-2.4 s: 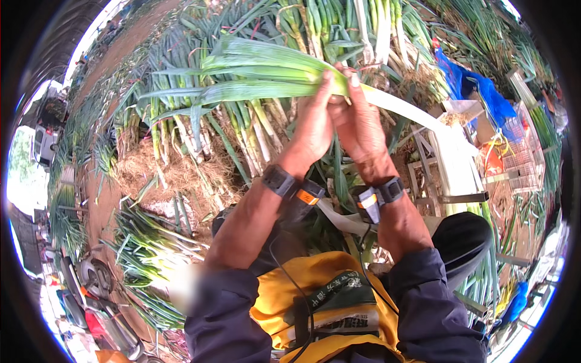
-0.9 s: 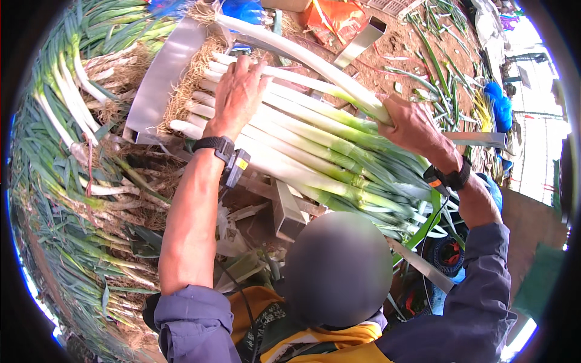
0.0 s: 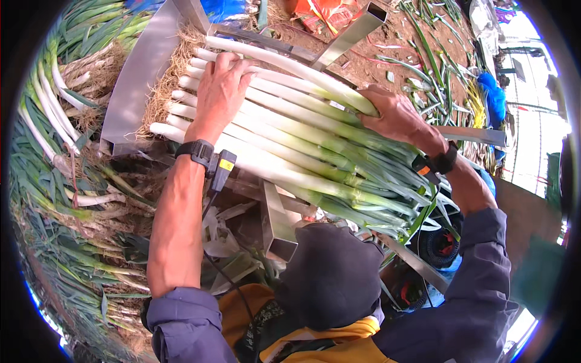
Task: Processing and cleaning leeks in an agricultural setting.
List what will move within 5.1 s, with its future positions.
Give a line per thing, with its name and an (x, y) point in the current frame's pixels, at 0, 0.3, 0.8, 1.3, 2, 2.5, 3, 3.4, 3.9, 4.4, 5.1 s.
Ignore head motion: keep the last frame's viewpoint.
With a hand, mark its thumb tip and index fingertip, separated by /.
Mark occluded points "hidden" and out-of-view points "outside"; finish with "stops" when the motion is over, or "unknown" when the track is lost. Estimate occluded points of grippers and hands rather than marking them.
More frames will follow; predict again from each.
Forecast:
peeled leek with white stalk and green leaves: (352, 99) (367, 80) (353, 85) (354, 97) (346, 83) (345, 84) (339, 89) (345, 94) (336, 88) (327, 92) hidden
left hand: (249, 76)/(249, 61) (249, 76)/(247, 63) (249, 76)/(249, 60) (264, 80)/(268, 67) (271, 83)/(272, 72) (265, 83)/(266, 70) (266, 83)/(268, 72) (265, 82)/(266, 71) (251, 62)/(249, 47) (238, 64)/(243, 52) (245, 68)/(245, 56)
right hand: (365, 117)/(363, 99) (378, 99)/(382, 77) (359, 103)/(360, 88) (354, 113)/(360, 96) (360, 99)/(351, 78) (354, 97)/(344, 77) (359, 103)/(356, 80) (365, 104)/(362, 95) (358, 100)/(355, 85) (348, 108)/(345, 89) (369, 92)/(364, 77)

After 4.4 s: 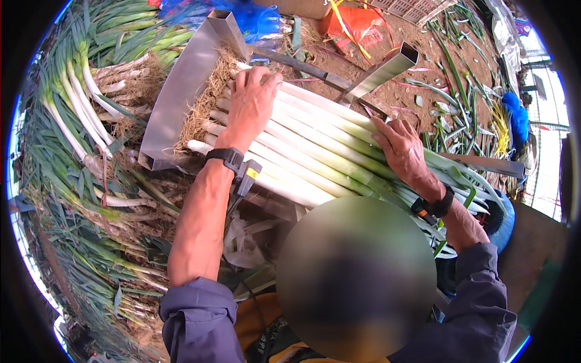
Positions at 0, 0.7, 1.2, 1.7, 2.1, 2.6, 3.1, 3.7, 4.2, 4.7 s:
long leek with roots and green leaves: hidden hidden hidden (126, 321) (138, 258) (142, 271) (136, 280) (132, 335) (136, 299) (139, 334)
left hand: (276, 87)/(281, 75) (283, 94)/(284, 81) (113, 301)/(121, 277) (110, 340)/(106, 332) (118, 355)/(114, 350) (114, 348)/(111, 341) (116, 346)/(113, 340) (113, 316)/(116, 305) (96, 313)/(93, 294) (96, 338)/(91, 319)
right hand: (379, 137)/(377, 118) (399, 119)/(395, 104) (511, 109)/(434, 43) (133, 321)/(134, 302) (172, 265)/(174, 254) (173, 280)/(176, 270) (180, 293)/(186, 278) (179, 336)/(190, 325) (208, 319)/(206, 305) (127, 344)/(129, 334)

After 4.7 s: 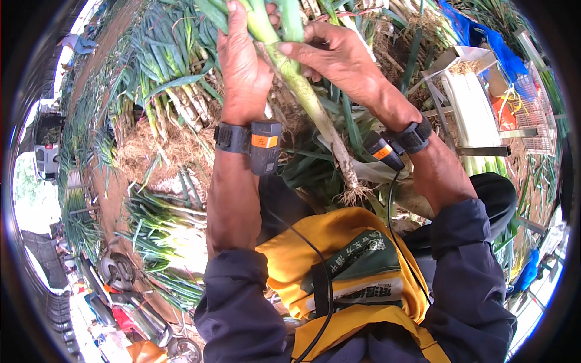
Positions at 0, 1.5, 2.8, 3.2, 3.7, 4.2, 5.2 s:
long leek with roots and green leaves: (290, 74) (228, 64) (305, 76) (276, 60) (241, 71) (229, 71) (218, 76)
left hand: (233, 5)/(254, 2) (153, 44)/(171, 33) (269, 22)/(275, 16) (261, 17)/(249, 12) (203, 32)/(198, 27) (170, 41)/(169, 39) (142, 72)/(162, 49)
right hand: (287, 51)/(298, 56) (363, 188)/(368, 185) (292, 57)/(301, 50) (308, 80)/(312, 75) (356, 178)/(359, 171) (334, 145)/(338, 133) (337, 137)/(335, 122)

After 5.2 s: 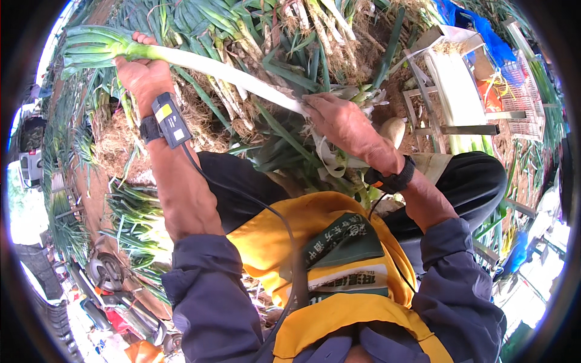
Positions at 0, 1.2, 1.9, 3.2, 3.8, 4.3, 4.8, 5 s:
long leek with roots and green leaves: (186, 59) (184, 61) (185, 52) (185, 49) (189, 46) (192, 41) (187, 50) (189, 52)
left hand: (112, 62)/(131, 37) (118, 62)/(136, 38) (114, 46)/(133, 32) (120, 47)/(142, 26) (121, 37)/(148, 15) (129, 27)/(158, 6) (133, 22)/outside (134, 19)/outside
right hand: (312, 114)/(309, 99) (315, 116)/(314, 108) (347, 110)/(351, 109) (286, 97)/(286, 90) (280, 102)/(280, 94) (287, 93)/(292, 92) (286, 99)/(292, 109) (307, 88)/(304, 99)

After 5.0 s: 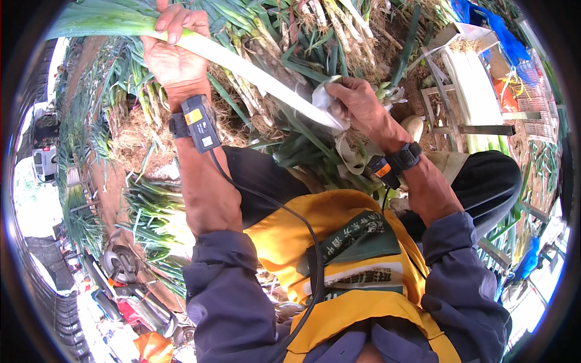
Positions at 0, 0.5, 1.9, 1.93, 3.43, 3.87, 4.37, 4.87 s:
long leek with roots and green leaves: (209, 50) (188, 60) (204, 51) (205, 50) (209, 47) (211, 43) (208, 41) (193, 41)
left hand: (151, 18)/outside (120, 35)/(131, 8) (129, 52)/(153, 32) (130, 53)/(155, 33) (136, 62)/(153, 53) (142, 47)/(162, 36) (136, 34)/(151, 17) (137, 35)/(151, 17)
right hand: (326, 85)/(324, 96) (388, 122)/(393, 120) (315, 94)/(324, 92) (318, 92)/(326, 90) (356, 81)/(358, 66) (381, 81)/(377, 85) (330, 77)/(328, 66) (315, 85)/(311, 77)

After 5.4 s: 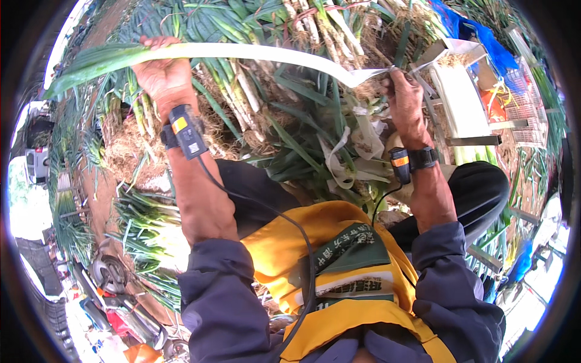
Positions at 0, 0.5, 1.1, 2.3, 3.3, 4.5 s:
long leek with roots and green leaves: (200, 50) (198, 58) (199, 68) (341, 39) (511, 163) (464, 156)
left hand: (134, 49)/(144, 35) (129, 58)/(133, 48) (125, 81)/(150, 60) (301, 21)/(317, 14) (426, 73)/(424, 67) (464, 95)/(470, 90)
right hand: (391, 69)/(386, 72) (406, 71)/(403, 67) (352, 108)/(346, 107) (335, 27)/(321, 16) (513, 180)/(516, 186) (486, 156)/(488, 156)

